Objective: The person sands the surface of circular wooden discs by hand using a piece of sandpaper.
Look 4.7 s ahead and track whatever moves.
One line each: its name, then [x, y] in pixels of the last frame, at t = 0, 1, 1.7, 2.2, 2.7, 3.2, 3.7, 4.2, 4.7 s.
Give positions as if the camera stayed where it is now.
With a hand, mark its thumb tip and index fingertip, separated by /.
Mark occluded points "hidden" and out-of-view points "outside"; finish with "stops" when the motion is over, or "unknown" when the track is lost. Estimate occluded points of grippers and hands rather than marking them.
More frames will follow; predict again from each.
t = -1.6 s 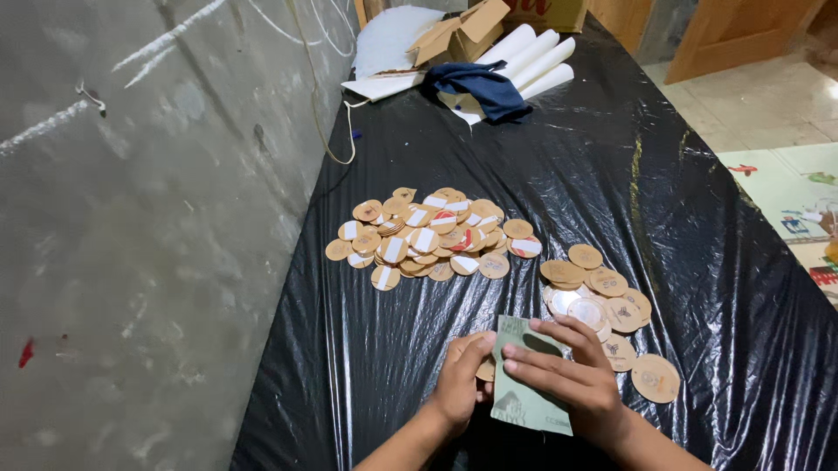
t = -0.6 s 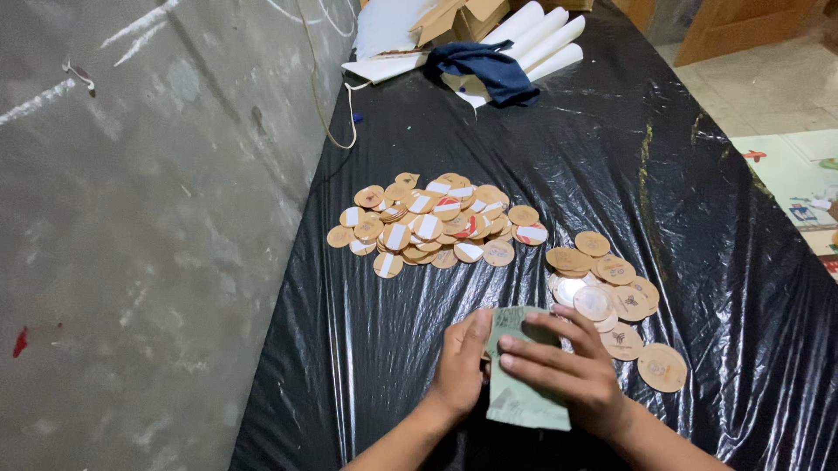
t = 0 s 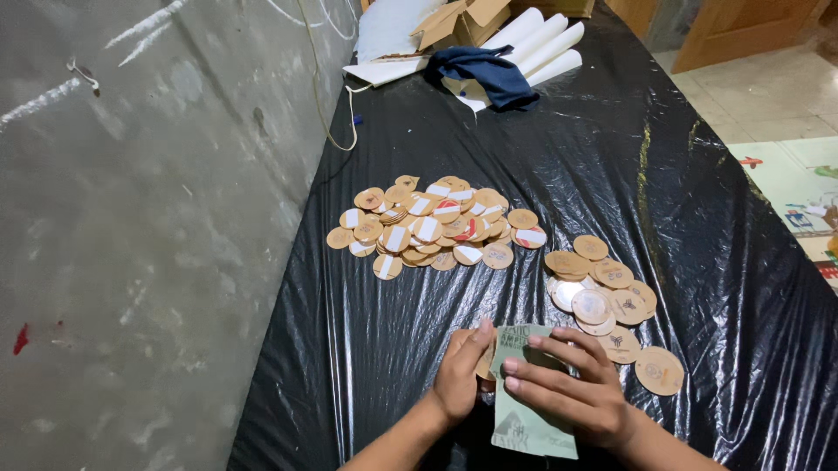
green-backed sandpaper sheet: [532, 390] [599, 309] [549, 371] [671, 288] [648, 302] [637, 311] [637, 311] [633, 313] [588, 321]
round wooden disc: [486, 361] [498, 353] [491, 333] [507, 343] [552, 334] [570, 328] stops
round wooden disc: [498, 255] [498, 255] [498, 255] [498, 255] [498, 255] [499, 257] [493, 307] [489, 346] [511, 326]
left hand: [489, 321]/[507, 365] [495, 323]/[505, 369] [490, 317]/[494, 326] [507, 343]/[501, 323] [542, 353]/[541, 327] [515, 319]/[513, 273] [511, 323]/[500, 283] [492, 359]/[497, 323] [517, 324]/[522, 312]
right hand: [530, 396]/[508, 380] [583, 310]/[572, 294] [531, 393]/[525, 354] [660, 292]/[681, 301] [629, 293]/[628, 287] [620, 301]/[610, 294] [621, 301]/[611, 296] [615, 301]/[606, 298] [579, 319]/[567, 302]

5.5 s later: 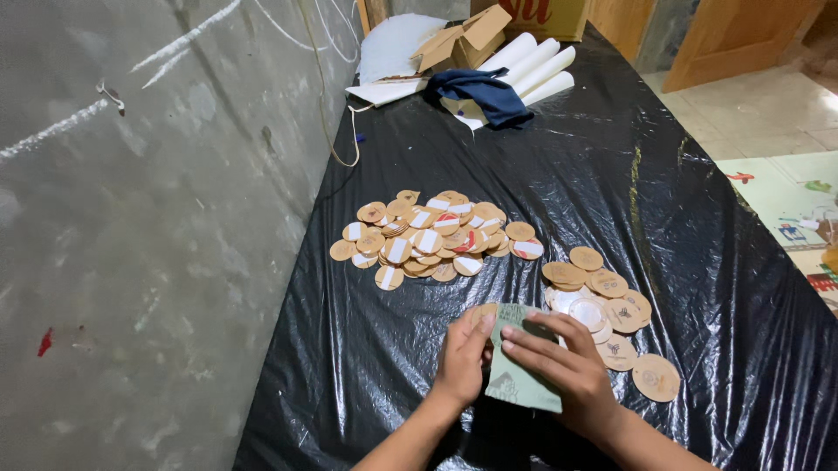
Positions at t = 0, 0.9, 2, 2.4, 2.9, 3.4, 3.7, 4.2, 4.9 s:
green-backed sandpaper sheet: [526, 358] [529, 353] [523, 351] [521, 359] [534, 351] [512, 369] [526, 361] [535, 353] [531, 353]
round wooden disc: [488, 322] [488, 331] [492, 330] [489, 332] [493, 338] [486, 327] [488, 333] stops
left hand: [491, 316]/[507, 318] [481, 319]/[496, 339] [481, 316]/[505, 328] [481, 319]/[502, 327] [486, 319]/[509, 334] [474, 319]/[501, 329] [479, 318]/[501, 343] [477, 315]/[494, 332] [481, 318]/[500, 335]
right hand: [519, 415]/[505, 347] [513, 382]/[508, 342] [529, 355]/[511, 335] [520, 366]/[507, 341] [544, 355]/[516, 337] [518, 377]/[499, 352] [523, 351]/[517, 336] [524, 378]/[521, 336] [522, 355]/[520, 330]

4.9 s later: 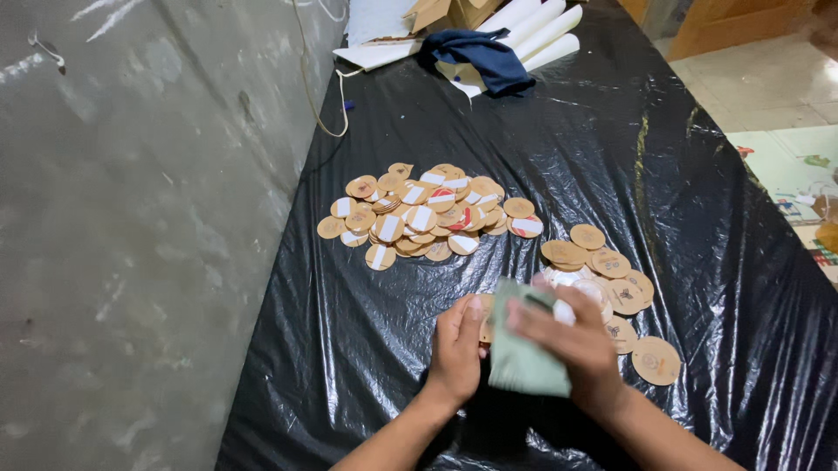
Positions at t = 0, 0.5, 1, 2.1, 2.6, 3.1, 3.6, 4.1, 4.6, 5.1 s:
green-backed sandpaper sheet: [529, 339] [527, 353] [527, 355] [529, 354] [574, 290] [558, 293] [558, 300] [553, 300] [555, 306] [519, 342]
round wooden disc: [484, 318] [488, 322] [484, 318] [491, 318] [494, 321] [506, 322] [507, 321] [496, 313] [505, 326] [492, 325]
left hand: [476, 301]/[496, 318] [482, 303]/[506, 311] [479, 303]/[496, 322] [486, 303]/[511, 310] [484, 304]/[506, 317] [511, 319]/[513, 322] [512, 317]/[518, 326] [504, 309]/[510, 311] [510, 318]/[519, 324] [508, 325]/[520, 335]
right hand: [519, 341]/[518, 316] [512, 379]/[513, 334] [539, 364]/[506, 340] [534, 370]/[515, 336] [561, 300]/[553, 287] [552, 308]/[554, 284] [550, 319]/[546, 319] [548, 327]/[540, 321] [571, 331]/[560, 308] [539, 354]/[531, 340]

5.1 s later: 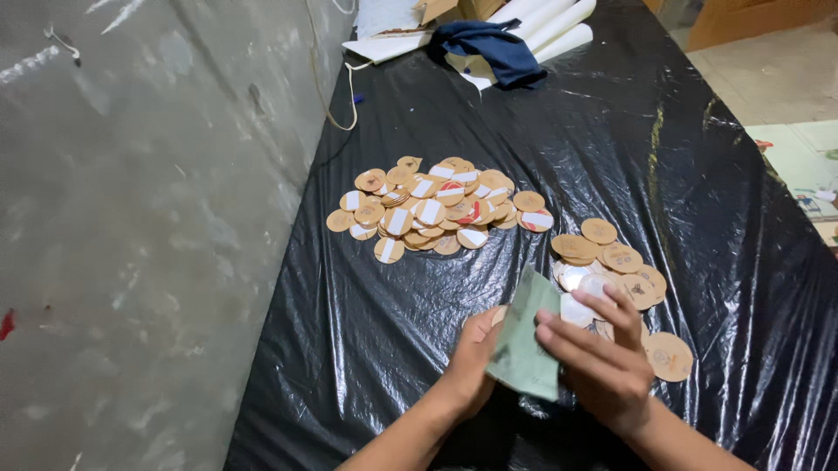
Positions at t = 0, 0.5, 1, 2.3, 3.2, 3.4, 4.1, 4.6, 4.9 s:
green-backed sandpaper sheet: [528, 335] [533, 318] [560, 341] [558, 318] [559, 344] [550, 356] [584, 303] [550, 355] [555, 358]
left hand: [517, 318]/[529, 329] [500, 312]/[516, 320] [500, 304]/[512, 310] [503, 305]/[524, 316] [507, 316]/[516, 333] [503, 314]/[513, 333] [500, 314]/[519, 339] [501, 316]/[517, 326] [504, 319]/[514, 338]
right hand: [549, 347]/[540, 333] [570, 324]/[560, 313] [578, 333]/[564, 333] [553, 325]/[548, 330] [560, 427]/[530, 347] [556, 405]/[523, 354] [571, 315]/[572, 295] [564, 433]/[520, 356] [560, 403]/[526, 358]

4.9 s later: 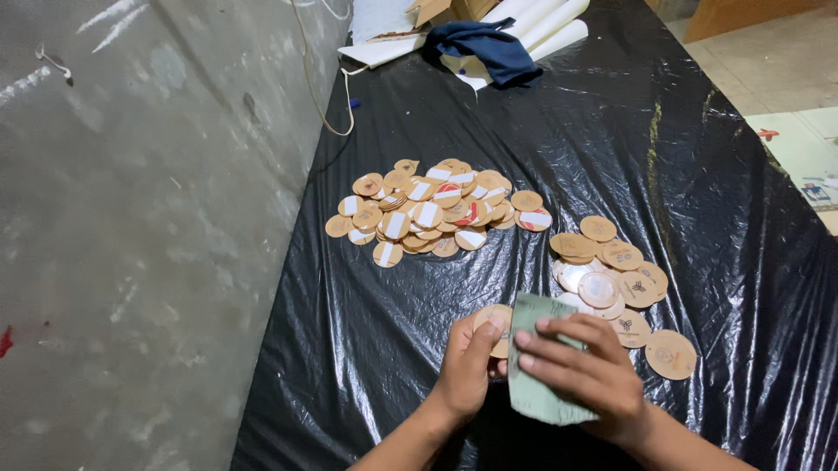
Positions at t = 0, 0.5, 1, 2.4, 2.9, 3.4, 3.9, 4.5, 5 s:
green-backed sandpaper sheet: [550, 358] [552, 359] [576, 301] [544, 339] [536, 354] [550, 340] [536, 353] [544, 353] [556, 334]
round wooden disc: [496, 331] [497, 332] [516, 331] [497, 323] [488, 321] [495, 324] [489, 321] [491, 322] [499, 328]
left hand: [501, 320]/[511, 339] [502, 319]/[508, 341] [521, 325]/[534, 326] [499, 315]/[518, 315] [489, 311]/[515, 312] [497, 316]/[517, 317] [491, 312]/[511, 316] [494, 313]/[521, 311] [502, 319]/[515, 339]
right hand: [555, 404]/[522, 359] [566, 433]/[527, 360] [572, 309]/[559, 296] [554, 399]/[523, 340] [545, 395]/[509, 357] [563, 392]/[524, 343] [523, 376]/[512, 360] [532, 372]/[521, 361] [569, 398]/[531, 341]

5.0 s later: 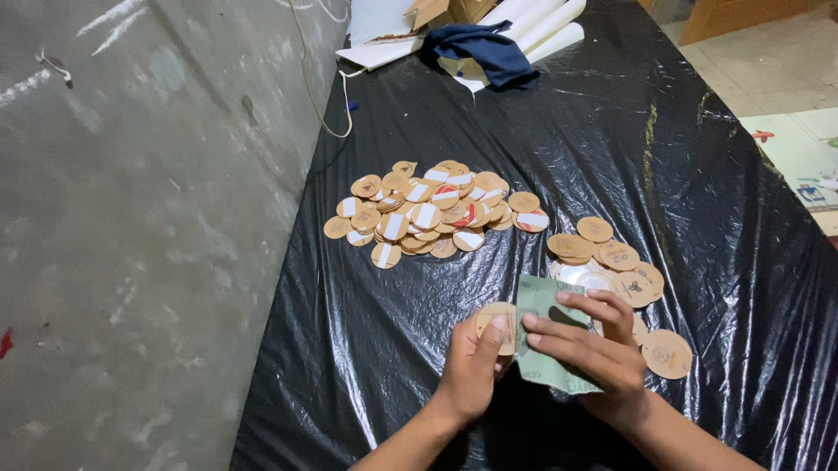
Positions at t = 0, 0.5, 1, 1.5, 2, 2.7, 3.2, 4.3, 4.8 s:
green-backed sandpaper sheet: [555, 334] [586, 307] [549, 349] [590, 301] [544, 361] [547, 359] [552, 339] [548, 359] [548, 373]
left hand: [502, 319]/[515, 339] [502, 316]/[511, 346] [505, 320]/[519, 340] [502, 318]/[516, 337] [504, 319]/[529, 321] [506, 321]/[525, 331] [506, 325]/[525, 327] [503, 325]/[522, 337] [503, 334]/[501, 365]
right hand: [569, 398]/[531, 341] [570, 350]/[565, 306] [536, 374]/[526, 354] [582, 352]/[569, 297] [533, 381]/[519, 366] [542, 387]/[523, 361] [563, 371]/[530, 343] [531, 383]/[525, 365] [523, 372]/[526, 376]

